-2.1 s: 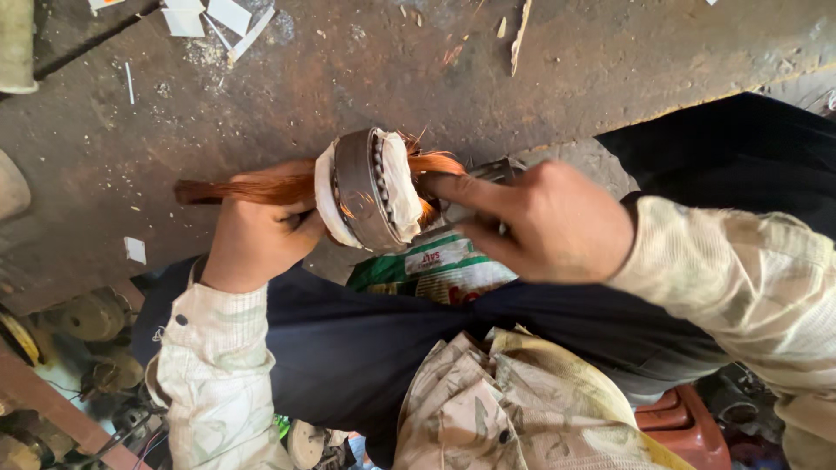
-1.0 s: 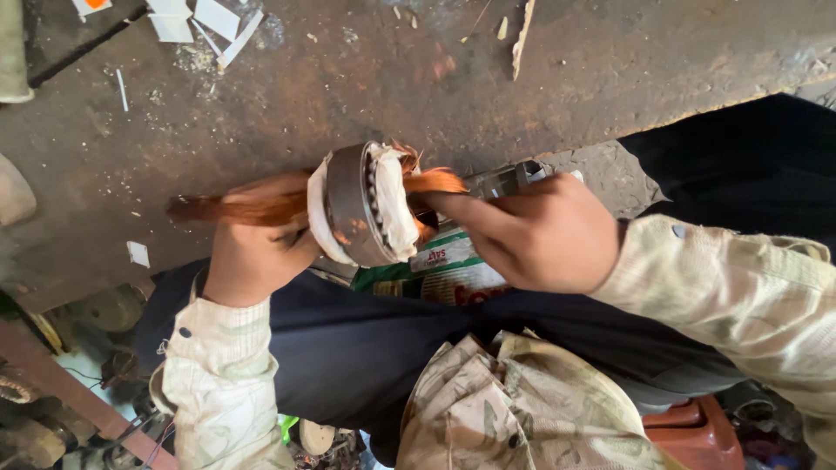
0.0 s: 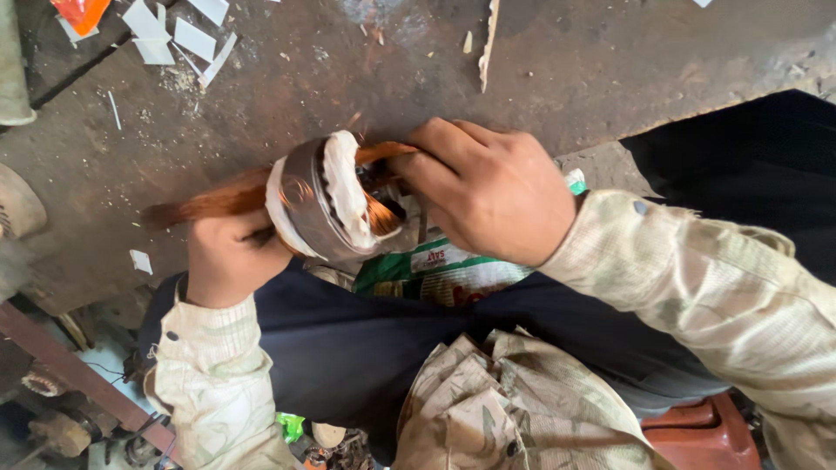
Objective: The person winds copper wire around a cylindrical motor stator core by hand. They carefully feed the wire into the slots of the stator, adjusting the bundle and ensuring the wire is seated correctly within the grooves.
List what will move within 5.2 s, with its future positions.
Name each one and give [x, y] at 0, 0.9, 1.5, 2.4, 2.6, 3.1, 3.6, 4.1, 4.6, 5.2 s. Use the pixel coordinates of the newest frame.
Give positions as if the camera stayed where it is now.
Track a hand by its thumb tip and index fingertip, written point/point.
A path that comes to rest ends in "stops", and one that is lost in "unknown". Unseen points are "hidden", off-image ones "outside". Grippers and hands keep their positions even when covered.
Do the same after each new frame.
metal stator core with white-taped rims: [334, 197] [326, 175] [323, 160] [326, 168] [323, 170] [333, 167] [331, 175] [329, 166] [408, 161] [446, 139]
copper wire coil: [235, 197] [234, 151] [237, 137] [240, 145] [235, 146] [236, 147] [243, 161] [241, 156] [298, 133] [349, 117]
left hand: [299, 211]/[292, 193] [291, 155]/[289, 134] [290, 152]/[292, 133] [295, 157]/[287, 127] [294, 164]/[287, 140] [303, 162]/[293, 154] [310, 159]/[291, 162] [310, 168]/[302, 149] [364, 170]/[360, 144] [371, 163]/[381, 153]
right hand: [418, 190]/[395, 155] [427, 201]/[419, 184] [423, 223]/[452, 166] [393, 178]/[396, 142] [388, 179]/[393, 144] [402, 186]/[404, 151] [409, 180]/[402, 159] [402, 177]/[400, 147] [433, 189]/[448, 170] [476, 132]/[472, 99]

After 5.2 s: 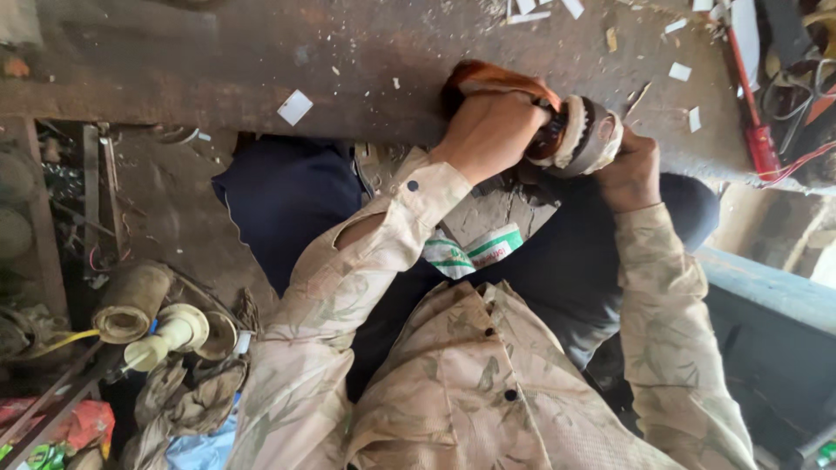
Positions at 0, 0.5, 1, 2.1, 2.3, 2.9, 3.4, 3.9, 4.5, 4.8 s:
metal stator core with white-taped rims: [577, 137] [600, 138] [606, 146] [595, 153] [594, 153] [572, 152] [549, 133] [548, 118] [559, 130] [559, 129]
copper wire coil: [503, 82] [524, 96] [537, 116] [525, 140] [522, 138] [510, 98] [532, 99] [551, 74] [564, 91] [566, 85]
left hand: [526, 121]/[533, 119] [527, 123]/[530, 117] [547, 142]/[559, 127] [530, 141]/[542, 139] [534, 142]/[533, 132] [515, 137]/[527, 139] [509, 116]/[498, 114] [495, 99]/[492, 90] [517, 116]/[523, 96] [502, 135]/[525, 107]
right hand: [579, 146]/[587, 125] [600, 140]/[605, 126] [590, 151]/[601, 123] [593, 156]/[600, 140] [598, 155]/[612, 145] [588, 192]/[594, 179] [598, 175]/[612, 159] [588, 175]/[615, 157] [599, 172]/[608, 156] [599, 175]/[609, 156]

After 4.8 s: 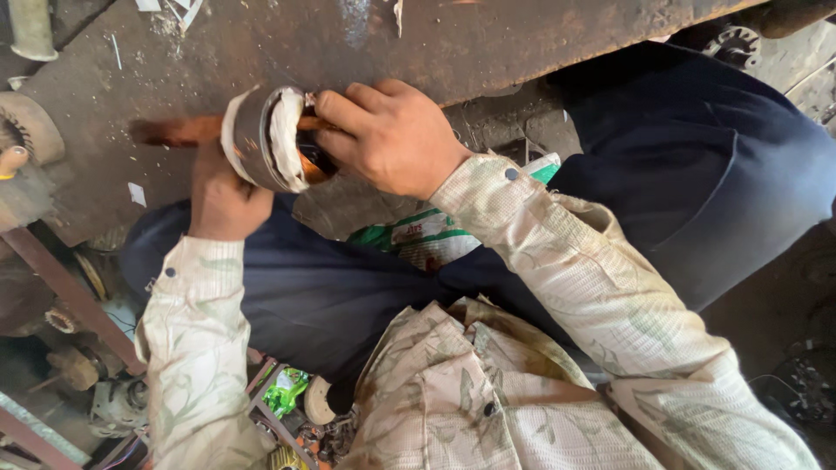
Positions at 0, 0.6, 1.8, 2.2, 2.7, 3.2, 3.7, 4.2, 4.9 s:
copper wire coil: [196, 129] [193, 133] [191, 139] [194, 154] [189, 142] [194, 143] [180, 137] [190, 121] [196, 140]
left hand: [274, 159]/[260, 128] [274, 155]/[259, 132] [267, 162]/[261, 138] [281, 166]/[268, 135] [253, 154]/[246, 136] [251, 167]/[253, 136] [252, 153]/[245, 136] [187, 151]/[222, 128] [318, 201]/[280, 155]
right hand: [338, 153]/[324, 132] [335, 151]/[329, 132] [355, 155]/[337, 136] [352, 158]/[329, 138] [349, 154]/[335, 131] [358, 157]/[339, 132] [351, 160]/[327, 132] [362, 142]/[330, 113] [354, 154]/[329, 125]

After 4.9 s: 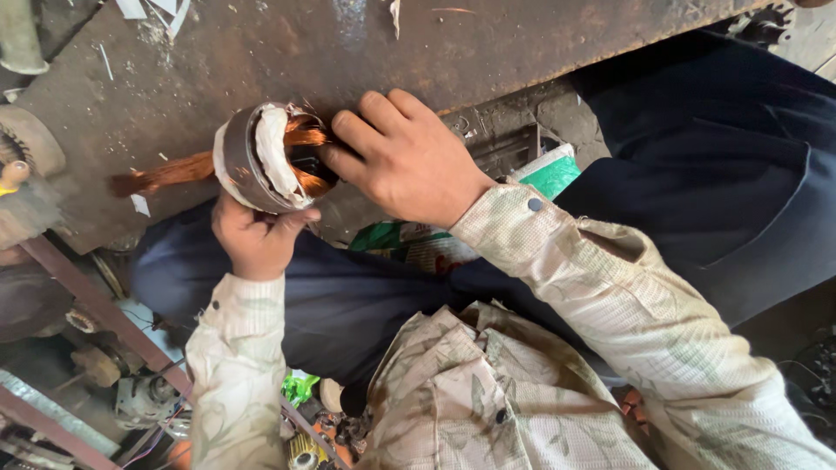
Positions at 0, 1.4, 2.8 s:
copper wire coil: [186, 168] [179, 167] [177, 152]
left hand: [318, 219]/[277, 169] [321, 210]/[283, 189] [314, 198]/[289, 182]

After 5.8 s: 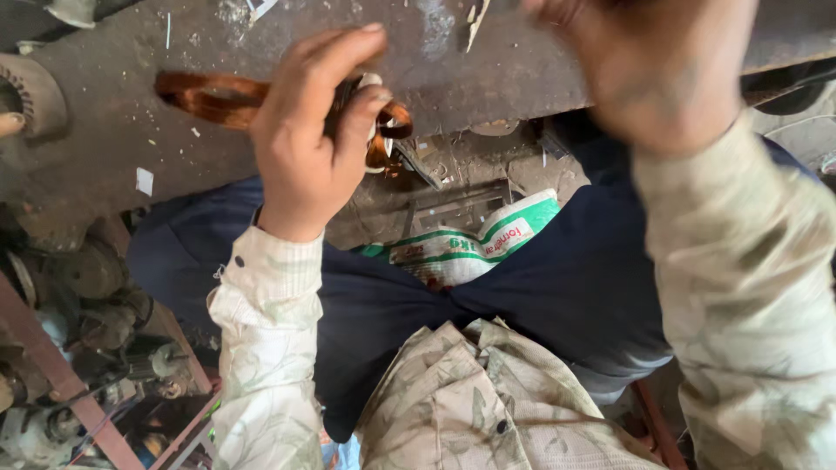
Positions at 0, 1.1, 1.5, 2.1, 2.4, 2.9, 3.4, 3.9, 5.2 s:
metal stator core with white-taped rims: [359, 120] [377, 126] [370, 125] [363, 136] [364, 130] [364, 132] [363, 131] [364, 128] [365, 119]
copper wire coil: [232, 101] [243, 78] [245, 82] [240, 89] [238, 83] [237, 84] [236, 81] [238, 75] [283, 115]
small white insulation paper piece: hidden [395, 97] [451, 148] hidden hidden hidden hidden hidden hidden
left hand: [389, 90]/[366, 39] [406, 102]/[379, 84] [382, 106]/[384, 67] [356, 94]/[376, 85] [350, 93]/[375, 84] [352, 95]/[376, 86] [349, 98]/[380, 83] [349, 90]/[379, 79] [226, 112]/[251, 86]
right hand: [555, 18]/[555, 1] [410, 111]/[413, 81] [467, 147]/[478, 146] [397, 159]/[401, 148] [395, 159]/[403, 145] [399, 155]/[410, 158] [399, 164]/[415, 165] [408, 148]/[412, 144] [401, 188]/[414, 124]

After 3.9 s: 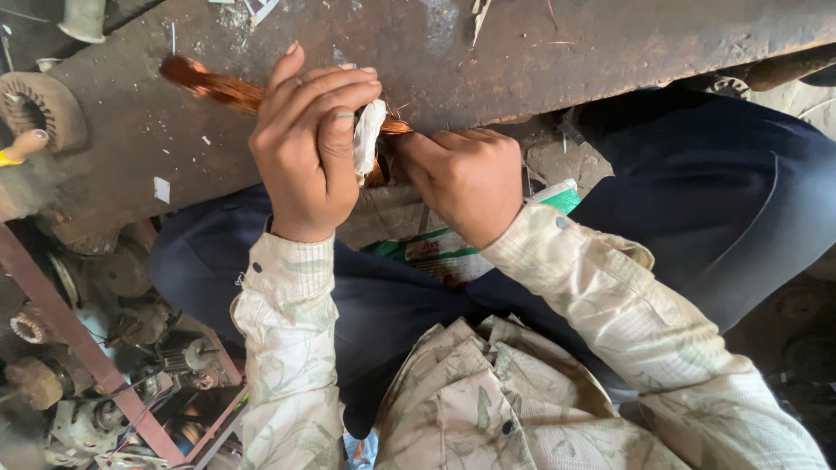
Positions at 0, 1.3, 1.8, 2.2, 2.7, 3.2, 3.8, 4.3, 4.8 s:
metal stator core with white-taped rims: [359, 138] [362, 127] [441, 80] [453, 77] [462, 73] [363, 184] [341, 180] [410, 178] [393, 220]
copper wire coil: [230, 90] [280, 125] [348, 139] [392, 162] [390, 163] [297, 144] [347, 173] [418, 149] [400, 209]
left hand: [342, 102]/[373, 87] [220, 126]/[244, 99] [409, 186]/[386, 146] [406, 219]/[405, 186] [385, 226]/[384, 202] [366, 200]/[283, 140] [409, 196]/[373, 123] [383, 177]/[369, 115] [376, 211]/[344, 167]
right hand: [406, 155]/[410, 150] [400, 195]/[411, 130] [461, 46]/[461, 44] [463, 76]/[478, 41] [470, 77]/[485, 34] [374, 243]/[378, 192] [345, 239]/[331, 177] [375, 242]/[388, 192] [398, 210]/[408, 142]

